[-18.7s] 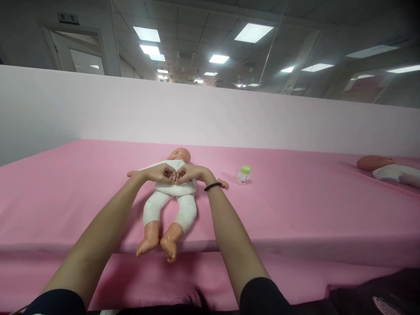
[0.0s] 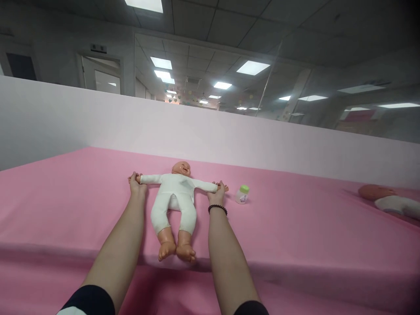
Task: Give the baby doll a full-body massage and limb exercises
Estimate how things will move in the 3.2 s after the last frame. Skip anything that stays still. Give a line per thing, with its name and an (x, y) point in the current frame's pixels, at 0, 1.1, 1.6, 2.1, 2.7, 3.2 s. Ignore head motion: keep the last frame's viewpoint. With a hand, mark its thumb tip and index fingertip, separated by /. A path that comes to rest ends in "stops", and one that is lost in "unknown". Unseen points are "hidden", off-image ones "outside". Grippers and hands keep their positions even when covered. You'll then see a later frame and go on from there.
left hand: (136, 172)/(133, 178) (137, 172)/(134, 177) (143, 171)/(139, 175) (158, 172)/(154, 169) (167, 178)/(170, 168) (162, 176)/(159, 168)

